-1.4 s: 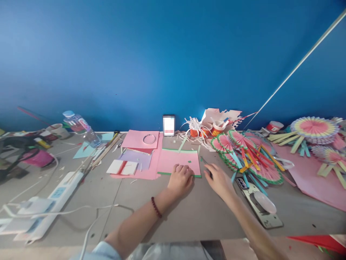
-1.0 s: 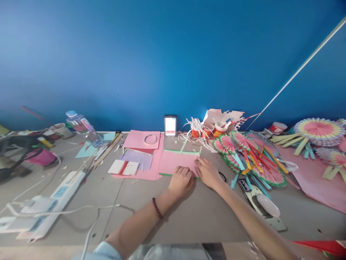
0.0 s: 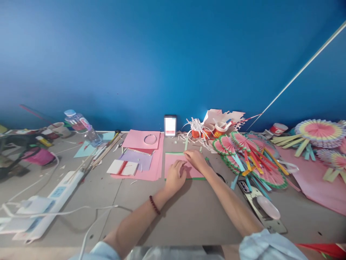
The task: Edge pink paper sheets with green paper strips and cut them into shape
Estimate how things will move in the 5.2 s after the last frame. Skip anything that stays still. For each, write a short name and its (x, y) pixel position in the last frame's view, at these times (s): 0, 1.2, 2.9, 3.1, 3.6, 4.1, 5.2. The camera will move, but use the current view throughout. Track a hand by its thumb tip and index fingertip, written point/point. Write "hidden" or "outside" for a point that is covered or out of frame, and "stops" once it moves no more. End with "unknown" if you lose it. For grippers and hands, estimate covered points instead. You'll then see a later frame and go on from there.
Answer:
light green paper strip: (186, 147) (184, 161) (192, 168) (191, 168) (193, 171) hidden (188, 169)
left hand: (183, 170)/(188, 164) (185, 163)/(188, 168) (190, 172)/(191, 178) (191, 173)/(189, 179) (190, 176)/(188, 183) unknown
right hand: (187, 154)/(184, 157) (185, 155)/(181, 156) (211, 148)/(207, 147) (215, 146)/(210, 146) (210, 148)/(206, 146) (199, 148)/(196, 147) (210, 148)/(208, 146)

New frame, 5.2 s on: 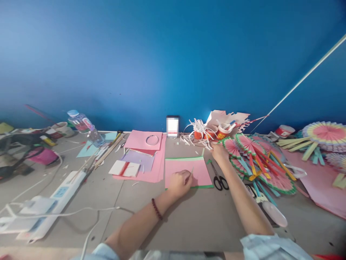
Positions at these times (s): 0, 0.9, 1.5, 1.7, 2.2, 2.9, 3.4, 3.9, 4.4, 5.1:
light green paper strip: (192, 173) (191, 169) (193, 171) (193, 172) (192, 171) (191, 169) (188, 167) (175, 160) (178, 167) (177, 169)
thin white tape roll: (152, 140) (152, 140) (152, 140) (152, 140) (153, 140) (164, 134) (199, 159) (182, 157) (182, 162) (180, 163)
right hand: (213, 149)/(211, 147) (251, 193)/(246, 184) (213, 207)/(211, 194) (159, 204)/(150, 197) (151, 152)/(147, 149) (165, 138)/(165, 139) (202, 164)/(200, 166) (190, 165)/(184, 157) (185, 171)/(182, 160) (185, 170)/(182, 164)

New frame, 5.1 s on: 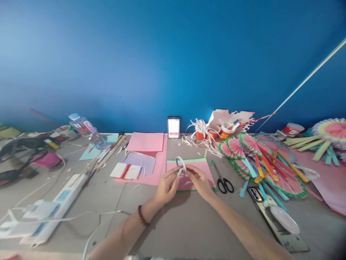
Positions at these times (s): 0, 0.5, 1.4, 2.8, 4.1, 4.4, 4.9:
light green paper strip: (179, 172) (177, 170) (173, 173) (179, 173) (165, 163) (167, 179) (177, 174)
thin white tape roll: (181, 165) (184, 164) (182, 166) (188, 164) (198, 168) (193, 173) (197, 184)
left hand: (178, 178)/(185, 174) (176, 173)/(182, 175) (171, 165)/(178, 162) (178, 180)/(186, 177) (168, 162)/(170, 163) (172, 164)/(170, 166) (171, 164)/(172, 169)
right hand: (187, 173)/(184, 166) (187, 172)/(185, 169) (183, 176)/(183, 174) (186, 173)/(184, 173) (194, 166)/(194, 165) (191, 168)/(191, 169) (190, 172)/(191, 173)

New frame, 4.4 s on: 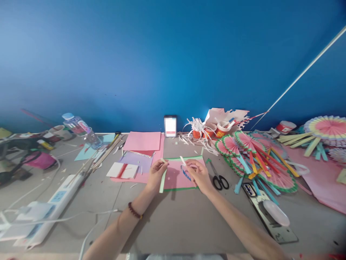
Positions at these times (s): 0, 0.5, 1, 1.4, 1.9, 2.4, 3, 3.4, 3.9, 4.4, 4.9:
light green paper strip: (163, 178) (174, 173) (172, 168) stops
thin white tape roll: (189, 171) (193, 181) (191, 181) (190, 178) stops
left hand: (168, 163)/(167, 165) (167, 163)/(169, 168) (169, 165)/(172, 167) (168, 165)/(172, 167) (169, 165)/(173, 167) (168, 165)/(172, 167) (169, 165)/(173, 167) (169, 165)/(173, 167) (169, 165)/(173, 167) (169, 165)/(173, 167) (168, 163)/(170, 166)
right hand: (187, 166)/(188, 167) (186, 170)/(187, 171) (174, 170)/(177, 171) (174, 166)/(176, 167) stops

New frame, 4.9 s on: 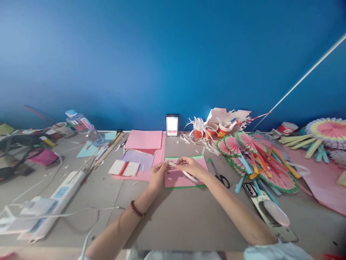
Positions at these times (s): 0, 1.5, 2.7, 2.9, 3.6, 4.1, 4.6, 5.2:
light green paper strip: (174, 165) (171, 163) (168, 163) stops
left hand: (169, 161)/(172, 165) (172, 162)/(173, 167) (173, 163)/(171, 170) (173, 163)/(171, 169) (173, 162)/(173, 168) (171, 162)/(172, 167) (173, 164)/(172, 172) (173, 164)/(172, 172)
right hand: (176, 167)/(178, 166) (177, 168)/(179, 168) (175, 169)/(177, 169) (177, 168)/(177, 169) (178, 167)/(178, 170) (178, 167)/(178, 171) (175, 168)/(176, 172) (177, 169)/(177, 174)

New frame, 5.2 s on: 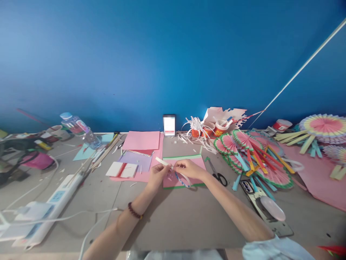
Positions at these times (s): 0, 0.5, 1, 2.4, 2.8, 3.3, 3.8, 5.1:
light green paper strip: (164, 163) (166, 163) (164, 162) (162, 166) (165, 179) (180, 194) (169, 170) (161, 165)
thin white tape roll: (183, 179) (184, 178) (181, 179) hidden (178, 172) (193, 157) (189, 154) (184, 167)
left hand: (171, 164)/(170, 172) (170, 164)/(171, 170) (170, 164)/(170, 170) (173, 167)/(172, 170) (171, 170)/(171, 172) (183, 185)/(182, 187) (175, 168)/(177, 175) (171, 164)/(173, 171)

